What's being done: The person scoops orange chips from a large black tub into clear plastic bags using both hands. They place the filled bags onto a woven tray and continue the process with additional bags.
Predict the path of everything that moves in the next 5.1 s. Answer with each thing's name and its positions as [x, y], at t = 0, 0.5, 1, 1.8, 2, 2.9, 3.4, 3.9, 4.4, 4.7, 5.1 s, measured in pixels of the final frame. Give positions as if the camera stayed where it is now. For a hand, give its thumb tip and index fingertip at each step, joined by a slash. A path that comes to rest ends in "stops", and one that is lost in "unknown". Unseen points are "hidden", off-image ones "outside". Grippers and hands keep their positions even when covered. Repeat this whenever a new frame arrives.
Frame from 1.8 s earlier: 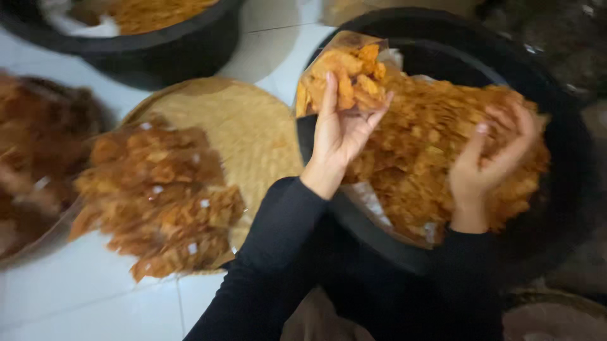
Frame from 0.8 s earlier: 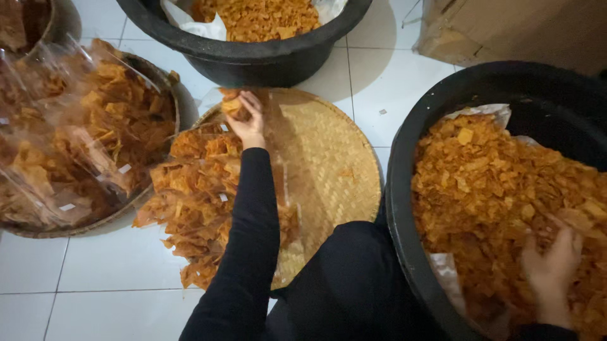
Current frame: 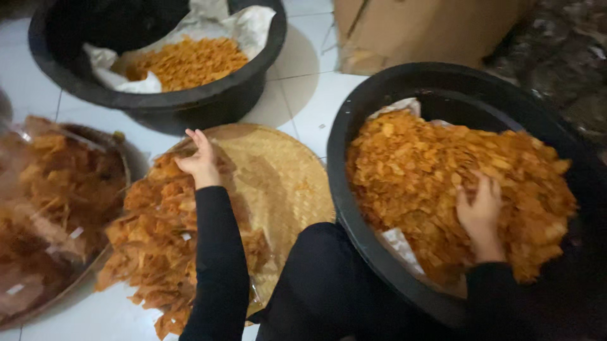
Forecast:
clear plastic bag: hidden hidden hidden outside outside outside outside outside [432, 142] [425, 146] [457, 147]
left hand: [174, 153]/[192, 136] outside outside outside outside outside outside outside [401, 121]/[402, 133] [410, 122]/[408, 138] [444, 138]/[432, 132]
right hand: [460, 186]/[475, 172] [447, 191]/[461, 176] [446, 189]/[457, 172] [452, 183]/[461, 166] [451, 183]/[460, 167] [454, 185]/[462, 171] [448, 183]/[456, 168] [443, 182]/[453, 170] [477, 182]/[490, 175] [498, 175]/[509, 167] [468, 180]/[468, 162]

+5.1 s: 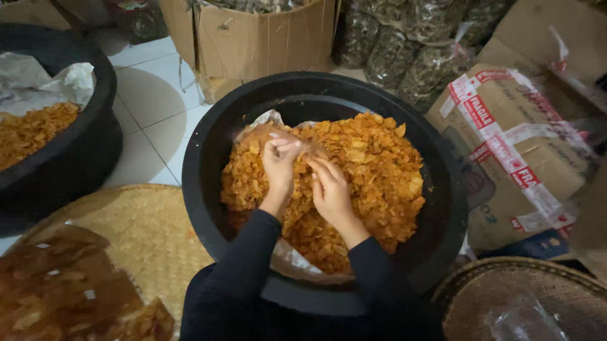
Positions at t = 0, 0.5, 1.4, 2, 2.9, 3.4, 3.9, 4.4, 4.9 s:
clear plastic bag: [298, 150] [325, 151] [315, 199] [310, 190] [283, 141] [282, 139] [281, 142] [282, 142] [286, 140]
left hand: [297, 142]/[286, 141] [329, 174]/[329, 138] [296, 150]/[304, 141] [298, 146]/[292, 130] [232, 138]/[247, 135] stops
right hand: [317, 176]/[311, 160] [342, 169]/[341, 144] [299, 185]/[308, 152] [299, 185]/[300, 160] [329, 251]/[305, 237] [329, 252]/[322, 250] [336, 223]/[337, 209] [317, 248]/[310, 242] [343, 227]/[325, 214]

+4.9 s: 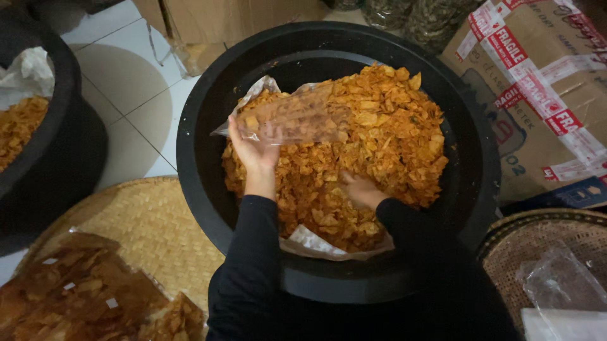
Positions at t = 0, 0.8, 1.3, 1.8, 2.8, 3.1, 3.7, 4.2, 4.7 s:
clear plastic bag: [288, 117] [293, 119] [303, 126] [295, 116] [299, 120] [298, 120] [300, 116] [307, 117] [307, 117]
large orange chip: hidden [370, 129] [328, 130] hidden hidden hidden hidden hidden hidden
left hand: [230, 120]/[241, 114] [239, 119]/[255, 112] [244, 123]/[261, 120] [240, 125]/[269, 120] [244, 123]/[268, 116] [247, 125]/[260, 123] [247, 125]/[271, 116] [253, 124]/[277, 121] [255, 124]/[277, 117]
right hand: [358, 197]/[338, 186] [375, 127]/[383, 123] [373, 112]/[373, 111] [341, 187]/[333, 170] [350, 175]/[351, 176] [384, 115]/[386, 108] [353, 171]/[347, 154] [335, 174]/[325, 156] [357, 146]/[358, 142]

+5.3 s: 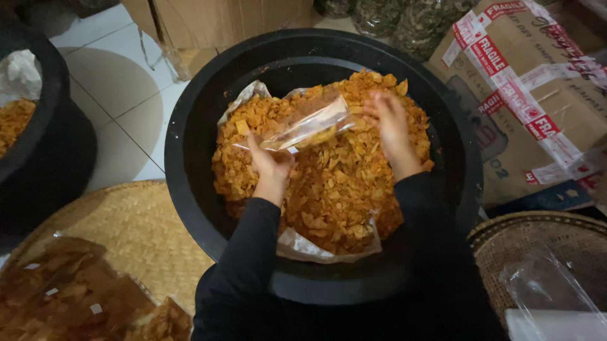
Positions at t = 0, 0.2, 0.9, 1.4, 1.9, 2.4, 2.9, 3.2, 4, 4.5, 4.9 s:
clear plastic bag: [300, 124] [301, 121] [307, 119] [311, 122] [308, 122] [304, 122] [300, 124] [312, 131] [310, 126] [280, 110] [281, 108]
handful of orange chips: hidden hidden hidden hidden hidden hidden [349, 155] [397, 111] [337, 118] hidden hidden
left hand: [248, 131]/[265, 133] [247, 132]/[269, 129] [251, 128]/[267, 134] [252, 128]/[272, 123] [251, 125]/[270, 125] [247, 127]/[268, 126] [245, 129]/[267, 130] [259, 129]/[274, 129] [255, 138]/[279, 135] [231, 145]/[259, 123] [229, 143]/[253, 124]
right hand: [374, 102]/[369, 105] [343, 157]/[349, 159] [333, 190]/[334, 189] [313, 186]/[319, 178] [341, 234]/[320, 213] [334, 230]/[315, 221] [344, 169]/[342, 153] [380, 122]/[390, 98] [395, 118]/[393, 111] [328, 221]/[338, 201] [347, 229]/[318, 219]

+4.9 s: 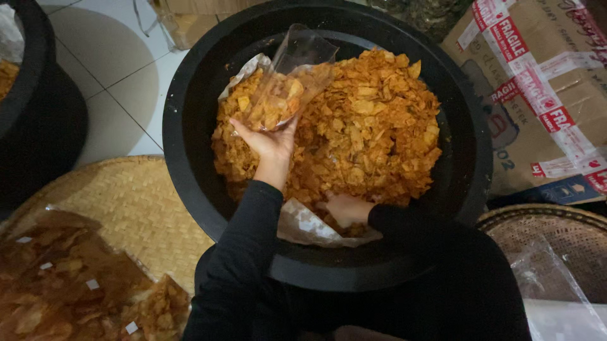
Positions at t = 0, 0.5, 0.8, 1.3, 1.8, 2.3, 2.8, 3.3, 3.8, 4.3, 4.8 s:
clear plastic bag: [286, 85] [288, 90] [292, 90] [297, 90] [309, 98] [304, 90] [306, 87] [308, 90] [305, 91] [303, 96] [294, 111]
handful of orange chips: hidden hidden hidden [343, 144] [361, 58] [312, 92] hidden hidden hidden hidden hidden
handful of orange chips: hidden hidden hidden hidden hidden hidden hidden hidden [379, 107] [333, 71] hidden
left hand: [230, 120]/[256, 101] [234, 118]/[260, 96] [236, 117]/[260, 97] [238, 118]/[263, 101] [247, 120]/[271, 106] [242, 117]/[271, 102] [244, 113]/[272, 96] [244, 116]/[272, 97] [242, 119]/[268, 102] [246, 124]/[273, 103] [243, 101]/[271, 83]
right hand: [348, 215]/[319, 203] [342, 216]/[318, 199] [319, 226]/[313, 217] [351, 164]/[341, 141] [352, 69]/[350, 34] [324, 156]/[330, 147] [313, 193]/[316, 168] [310, 216]/[306, 188] [367, 118]/[373, 99] [345, 39]/[345, 40] [330, 128]/[319, 106]

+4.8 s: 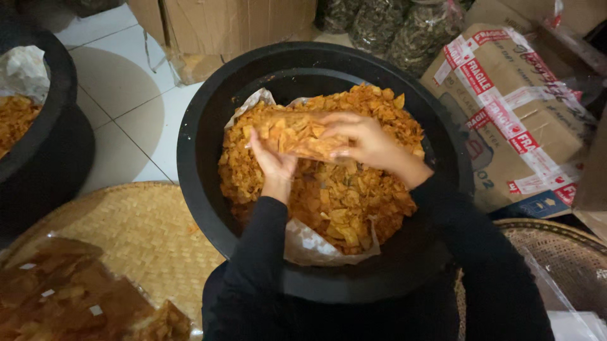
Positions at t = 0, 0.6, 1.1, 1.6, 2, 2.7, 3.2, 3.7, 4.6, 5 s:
clear plastic bag: [299, 135] [283, 125] [276, 124] [289, 127] [299, 124] [309, 127] [305, 124] [293, 126] stops
handful of orange chips: hidden hidden hidden hidden hidden [347, 112] [333, 121] hidden hidden hidden
left hand: [252, 128]/[276, 112] [262, 123]/[278, 113] [249, 126]/[262, 117] [260, 128]/[273, 122] [268, 130]/[279, 122] [281, 136]/[291, 129] [269, 133]/[281, 122] [268, 129]/[286, 117] [260, 128]/[278, 117] [262, 127]/[277, 119]
right hand: [332, 150]/[323, 130] [314, 149]/[309, 140] [316, 185]/[320, 183] [334, 237]/[327, 214] [339, 197]/[338, 173] [345, 119]/[343, 100] [339, 128]/[339, 112] [331, 126]/[327, 113] [323, 199]/[323, 193] [320, 210]/[319, 200]

